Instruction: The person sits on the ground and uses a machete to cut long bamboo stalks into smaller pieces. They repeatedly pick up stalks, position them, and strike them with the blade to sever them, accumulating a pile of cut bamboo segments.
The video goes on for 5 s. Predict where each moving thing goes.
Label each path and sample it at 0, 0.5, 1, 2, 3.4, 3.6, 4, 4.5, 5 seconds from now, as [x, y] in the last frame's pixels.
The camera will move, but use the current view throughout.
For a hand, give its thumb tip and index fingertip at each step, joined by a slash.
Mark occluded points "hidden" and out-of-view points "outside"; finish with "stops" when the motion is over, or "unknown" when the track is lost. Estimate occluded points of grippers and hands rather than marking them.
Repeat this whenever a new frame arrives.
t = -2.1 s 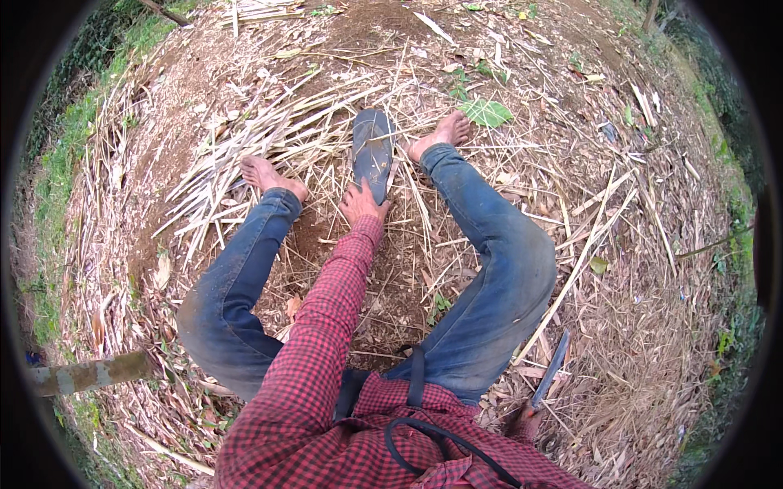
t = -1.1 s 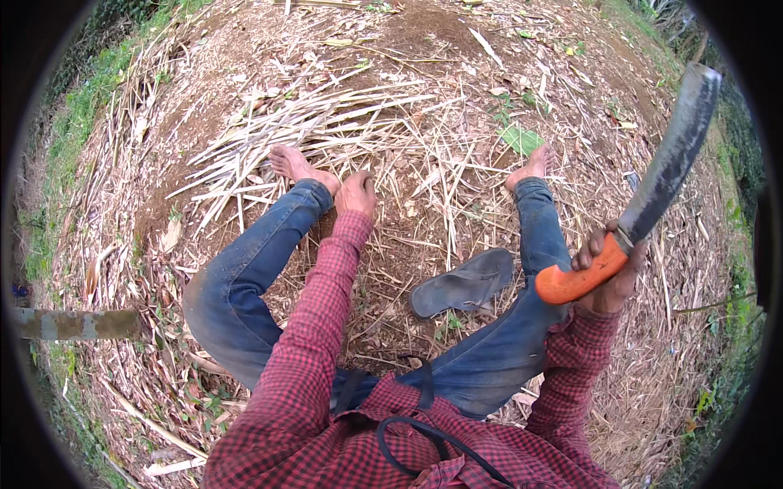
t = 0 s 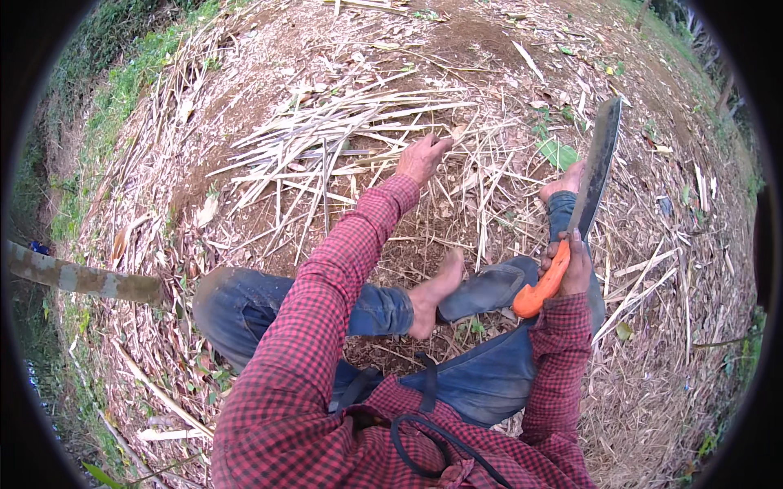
machete with orange handle: [587, 205] [590, 226] [666, 321] [639, 359] [483, 186] [491, 158] [486, 186] [463, 196] [455, 201]
long bamboo strip: [636, 302] [636, 302] [636, 302] [657, 331] [366, 124] [366, 108] [358, 86] [359, 85] [349, 117]
short bamboo piece: [431, 153] [441, 195] [432, 197] stops
left hand: [443, 152]/[446, 143] [447, 201]/[456, 182] [349, 214]/[345, 196] [569, 382]/[584, 369] [199, 155]/[228, 131] [197, 121]/[239, 103] [213, 68]/[265, 70] [225, 56]/[279, 56] [224, 125]/[249, 98]
right hand: [577, 233]/[562, 238] [582, 241]/[568, 245] [633, 319]/[633, 320] [607, 367]/[614, 369] [464, 239]/[481, 231] [474, 234]/[490, 222] [479, 238]/[487, 234] [474, 246]/[490, 232] [443, 238]/[446, 241]

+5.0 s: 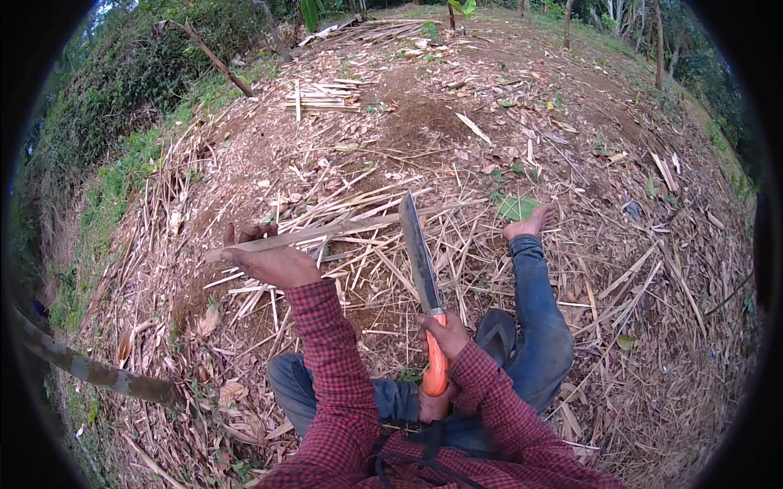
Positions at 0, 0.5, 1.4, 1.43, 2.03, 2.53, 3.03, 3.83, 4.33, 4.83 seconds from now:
machete with orange handle: [426, 284] [507, 186] [437, 298] [440, 298] [450, 306] [394, 246] [445, 285] [491, 300] [493, 300] [501, 309]
long bamboo strip: [321, 232] [344, 208] [361, 206] [358, 212] [339, 257] [370, 264] [324, 284] [302, 276] stops
short bamboo piece: [399, 275] [399, 275] [399, 275] [399, 275] [399, 275] [399, 275] [399, 275] [408, 293] [331, 254] [375, 296]
left hand: [222, 252]/[237, 227] [205, 227]/[253, 220] [299, 140]/[328, 160] [294, 152]/[323, 169] [341, 263]/[344, 254] [368, 273]/[369, 265] [336, 282]/[340, 279] [393, 270]/[385, 274] [319, 225]/[327, 226] [356, 277]/[357, 270]
right hand: [422, 318]/[426, 320] [466, 276]/[478, 261] [440, 340]/[442, 336] [440, 336]/[441, 333] [447, 349]/[451, 343] [412, 323]/[424, 302] [448, 343]/[452, 330] [478, 334]/[478, 336] stops

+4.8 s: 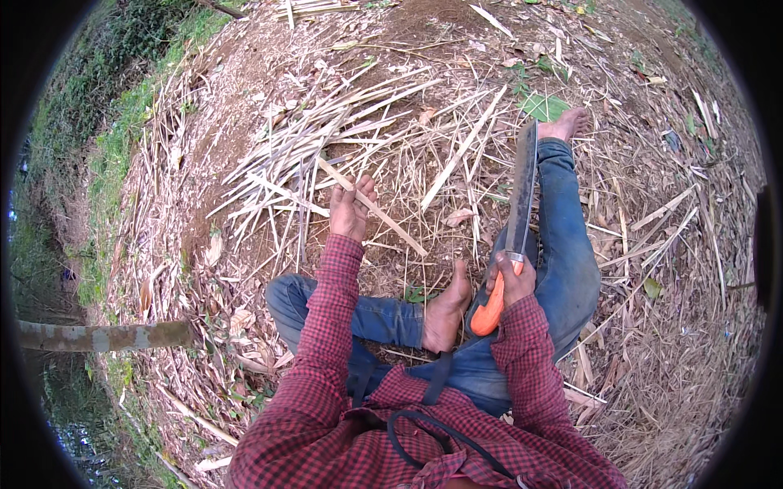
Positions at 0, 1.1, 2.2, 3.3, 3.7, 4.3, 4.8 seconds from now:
machete with orange handle: [519, 226] [361, 167] [351, 161] [381, 197] [392, 193] [377, 217] [387, 232]
short bamboo piece: [372, 207] [362, 179] [359, 179] [362, 201] [359, 189] [337, 209] [342, 207]
left hand: [350, 186]/[351, 178] [375, 196]/[375, 189] [375, 200]/[376, 194] [368, 95]/[366, 71] [378, 179]/[369, 163] [363, 196]/[349, 174] [354, 192]/[352, 187]
right hand: [497, 255]/[499, 254] [387, 227]/[406, 213] [376, 214]/[394, 205] [385, 229]/[402, 221] [395, 224]/[409, 223] [384, 241]/[398, 231] [385, 244]/[394, 255]

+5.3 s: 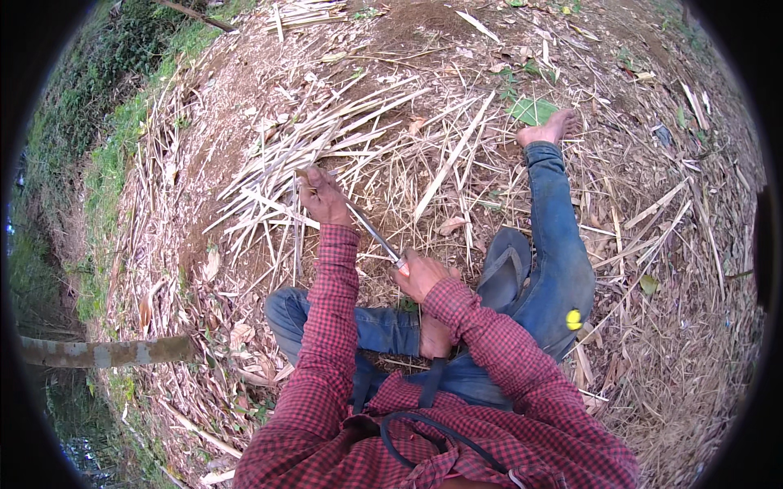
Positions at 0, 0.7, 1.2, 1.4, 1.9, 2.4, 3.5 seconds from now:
machete with orange handle: [379, 240] [518, 169] [526, 169] [500, 162] [450, 157] [464, 144] [421, 198]
cut length of bamboo strip: [454, 156] [454, 156] [448, 138] [424, 154] [372, 154] [451, 124] [328, 173]
left hand: [307, 168]/[322, 176] [406, 191]/[397, 188] [394, 192]/[395, 202] [360, 214]/[367, 220] [360, 254]/[372, 260] [427, 252]/[428, 238] [242, 161]/[277, 159]
right hand: [394, 270]/[413, 259] [505, 191]/[505, 199] [511, 193]/[510, 200] [491, 205]/[505, 197] [449, 218]/[463, 210] [442, 192]/[452, 178] [433, 225]/[450, 222]

